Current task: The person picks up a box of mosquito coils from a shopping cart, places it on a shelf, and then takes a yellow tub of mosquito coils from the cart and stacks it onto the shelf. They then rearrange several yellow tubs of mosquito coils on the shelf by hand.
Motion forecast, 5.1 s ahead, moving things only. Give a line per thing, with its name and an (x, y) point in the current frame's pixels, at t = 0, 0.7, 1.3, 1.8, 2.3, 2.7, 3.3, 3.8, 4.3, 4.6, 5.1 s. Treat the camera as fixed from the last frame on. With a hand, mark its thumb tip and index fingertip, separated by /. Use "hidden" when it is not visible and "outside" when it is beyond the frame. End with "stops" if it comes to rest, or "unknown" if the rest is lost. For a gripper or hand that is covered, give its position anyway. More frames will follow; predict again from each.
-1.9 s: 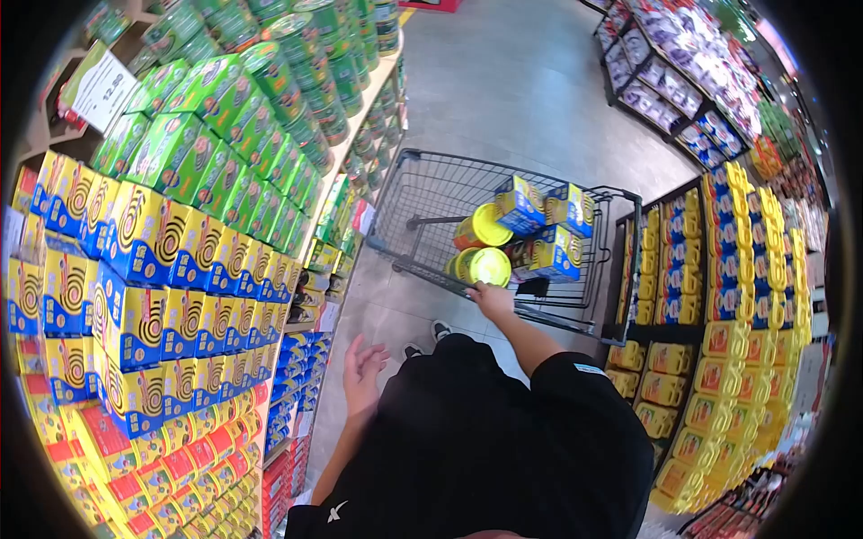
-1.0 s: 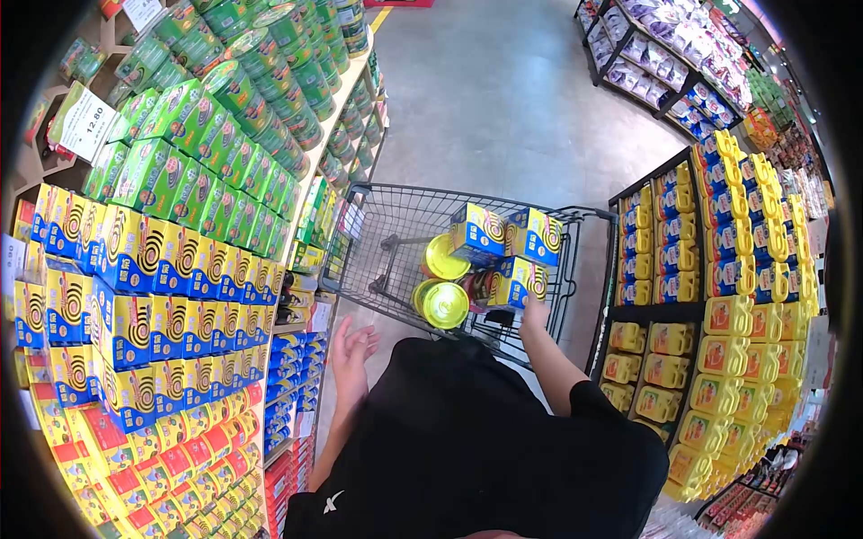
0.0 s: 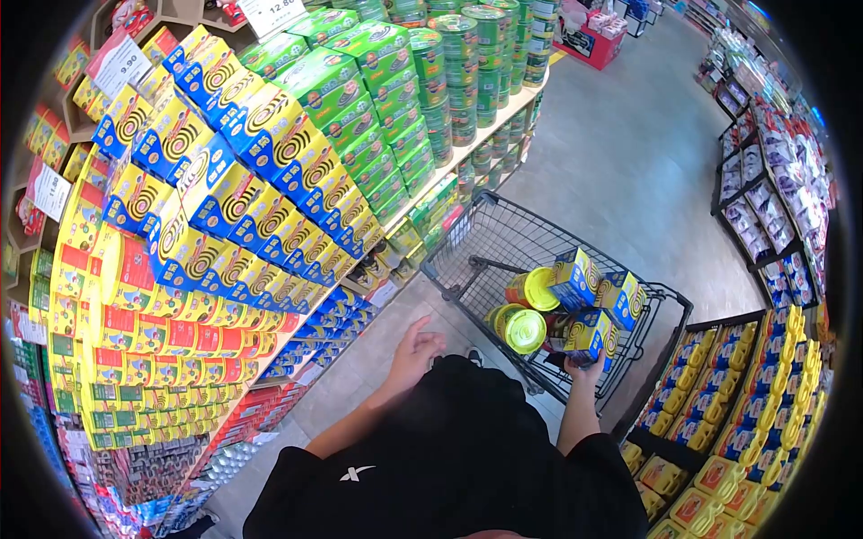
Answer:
blue and yellow mosquito coil box: (588, 337) (541, 335) (400, 319) (387, 322) (374, 337) (368, 338) (295, 214) (167, 202) (138, 222) stops
left hand: (435, 341)/(430, 318) (482, 339)/(475, 294) (397, 328)/(374, 293) (366, 315)/(398, 310) (369, 329)/(378, 312) (396, 356)/(347, 312) (208, 282)/(192, 262) (185, 279)/(161, 254) (167, 283)/(131, 270) (172, 289)/(136, 278) (178, 282)/(138, 274)
right hand: (605, 348)/(587, 346) (546, 335)/(556, 305) (444, 302)/(454, 272) (439, 286)/(439, 271) (435, 351)/(426, 266) (425, 347)/(415, 281) (376, 211)/(346, 192) (165, 206)/(198, 137) (139, 229)/(139, 169) (141, 234)/(136, 167) (147, 227)/(142, 165)

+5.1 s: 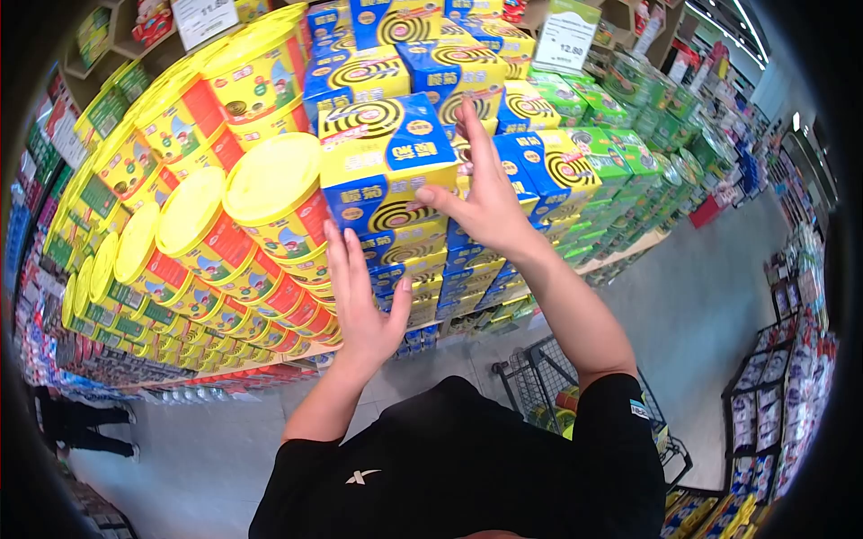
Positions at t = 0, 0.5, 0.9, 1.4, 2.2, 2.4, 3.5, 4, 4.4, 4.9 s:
blue and yellow mosquito coil box: (630, 413) (630, 413) (630, 413) (630, 413) (631, 407) (629, 408) (537, 334) (561, 325) (607, 199) (511, 161)
left hand: (403, 279)/(348, 229) (457, 350)/(457, 321) (479, 357)/(487, 334) (482, 354)/(485, 333) (510, 353)/(505, 335) (516, 353)/(512, 335) (510, 332)/(481, 296) (539, 370)/(527, 286) (460, 253)/(442, 182) (405, 202)/(407, 149)
right hand: (421, 187)/(465, 108) (539, 398)/(551, 397) (540, 422)/(558, 416) (601, 420)/(604, 425) (636, 419)/(625, 418) (634, 421)/(623, 418) (570, 336)/(549, 326) (586, 349)/(596, 301) (666, 239)/(649, 198) (529, 180)/(541, 127)

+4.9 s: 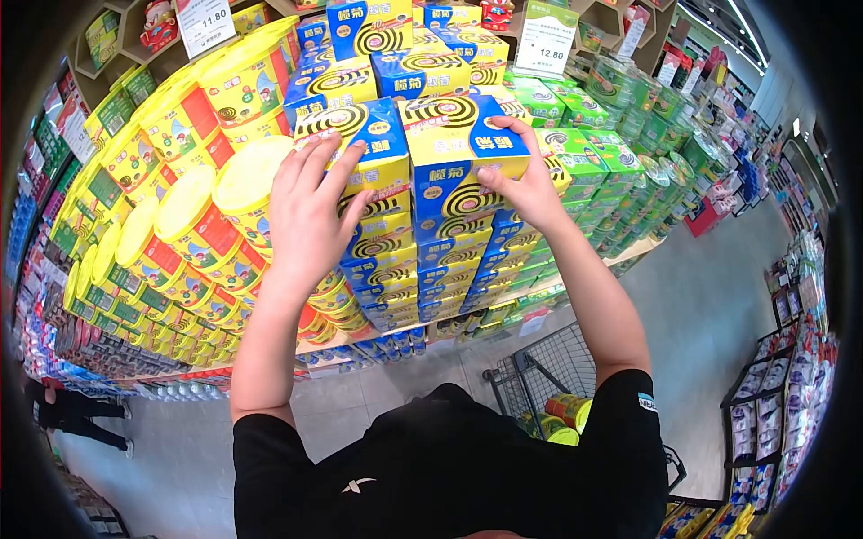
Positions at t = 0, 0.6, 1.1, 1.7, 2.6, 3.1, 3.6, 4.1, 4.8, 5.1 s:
blue and yellow mosquito coil box: (641, 447) (641, 447) (641, 447) (641, 447) (641, 447) (640, 449) (645, 411) (557, 330) (530, 322) (584, 298)
left hand: (361, 193)/(359, 145) (360, 190)/(359, 145) (362, 190)/(361, 144) (460, 382)/(477, 342) (498, 400)/(503, 369) (499, 389)/(499, 358) (521, 381)/(522, 352) (544, 353)/(524, 299) (512, 321)/(503, 304) (528, 326)/(514, 286)
right hand: (478, 171)/(495, 122) (481, 157)/(493, 115) (467, 163)/(503, 96) (516, 391)/(532, 377) (614, 438)/(622, 450) (644, 455)/(636, 446) (647, 428)/(639, 417) (578, 344)/(573, 325) (536, 358)/(560, 311) (615, 331)/(626, 296)

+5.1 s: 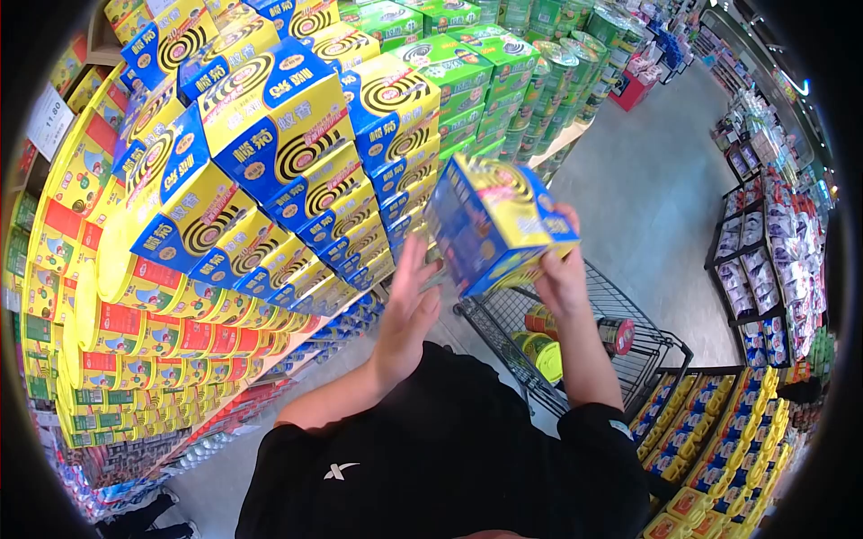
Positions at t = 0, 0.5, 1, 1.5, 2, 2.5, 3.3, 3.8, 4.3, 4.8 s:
wire shopping cart: (573, 334) (573, 334) (573, 334) (573, 334) (573, 334) (573, 334) (567, 324) (561, 331) (554, 354) (528, 387)
blue and yellow mosquito coil box: (499, 224) (421, 45) (376, 54) (376, 61) (377, 62) (386, 62) stops
left hand: (430, 289)/(408, 240) (423, 334)/(405, 286) (404, 335)/(382, 295) (415, 335)/(399, 297) (421, 339)/(408, 301) (415, 338)/(402, 302) (388, 341)/(386, 315) (377, 361)/(379, 337) (371, 388)/(375, 367) (381, 459)/(383, 437)
right hand: (549, 256)/(554, 204) (452, 43)/(461, 9) (407, 53)/(409, 18) (407, 53)/(414, 17) (408, 52)/(427, 11) (476, 48)/(449, 44) (510, 352)/(532, 338) (524, 359)/(532, 368) (507, 385)/(513, 390) (470, 416)/(481, 419)

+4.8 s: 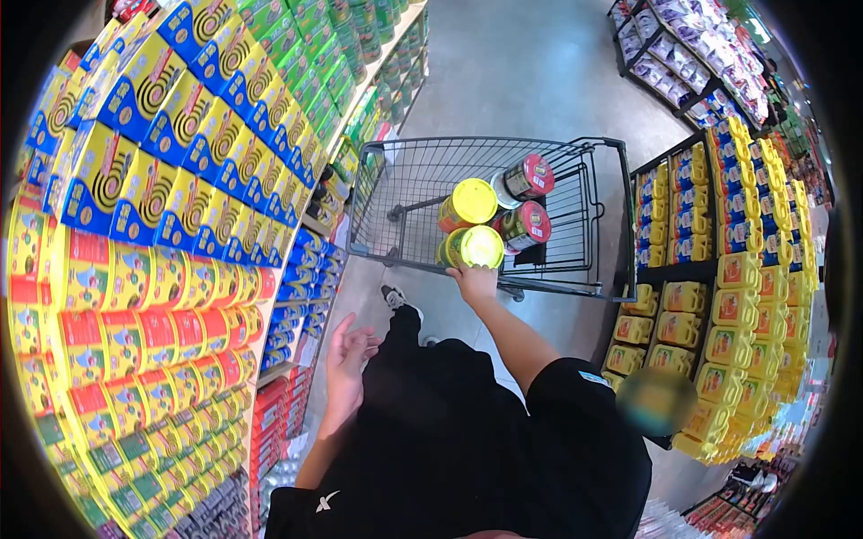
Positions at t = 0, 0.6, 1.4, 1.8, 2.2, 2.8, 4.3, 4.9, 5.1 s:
wire shopping cart: (488, 213) (476, 284) (417, 394) (409, 423) (420, 431) stops
green tub with yellow lid: (477, 249) (477, 249) (477, 249) (477, 249) (477, 249) (421, 406) (349, 445) (303, 430) (303, 430)
left hand: (361, 338)/(354, 316) (364, 418)/(352, 396) (282, 498)/(278, 481) (285, 501)/(281, 482) (290, 499)/(286, 480) (290, 503)/(284, 486) (314, 512)/(290, 476) (262, 505)/(269, 484) (285, 518)/(251, 482)
right hand: (450, 271)/(465, 271) (435, 341)/(451, 341) (400, 423)/(415, 418) (388, 446)/(402, 438) (430, 419)/(441, 413) (432, 401)/(428, 399) (338, 490)/(334, 467) (292, 482)/(298, 465) (288, 484)/(293, 473)

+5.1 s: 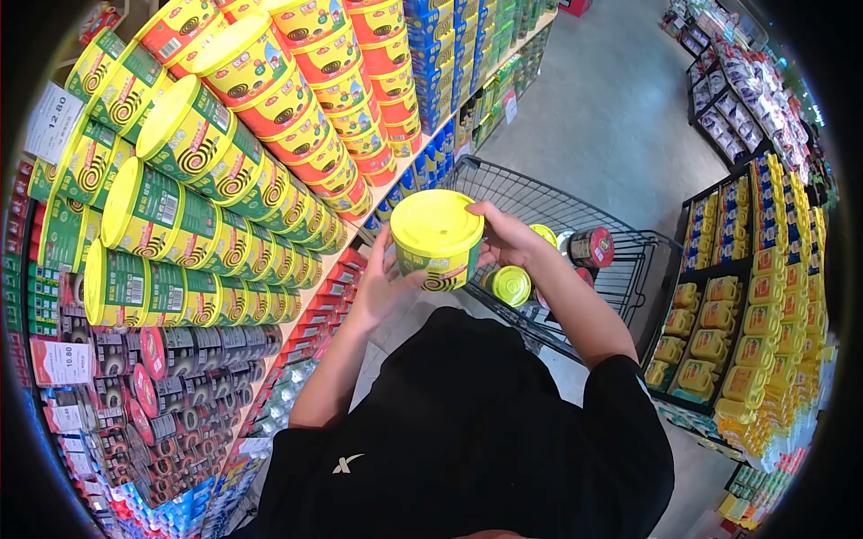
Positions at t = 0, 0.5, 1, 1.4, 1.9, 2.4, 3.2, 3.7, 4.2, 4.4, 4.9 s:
green tub with yellow lid: (436, 239) (432, 245) (425, 225) (451, 240) (535, 258) (601, 277) (594, 282) stops
left hand: (424, 273)/(392, 224) (443, 291)/(396, 217) (411, 245)/(372, 211) (442, 288)/(409, 239) (444, 286)/(408, 242) (424, 290)/(399, 258) (430, 292)/(412, 264) (425, 293)/(412, 265) (424, 291)/(410, 267) (425, 293)/(409, 271) (417, 300)/(398, 285)
right hand: (469, 208)/(454, 225) (468, 197)/(449, 215) (471, 195)/(448, 205) (468, 237)/(452, 238) (546, 270)/(539, 265) (608, 292)/(599, 294) (605, 293)/(595, 306) (608, 293)/(596, 302) (599, 294)/(579, 297) (553, 268)/(542, 280) (547, 247)/(536, 254)

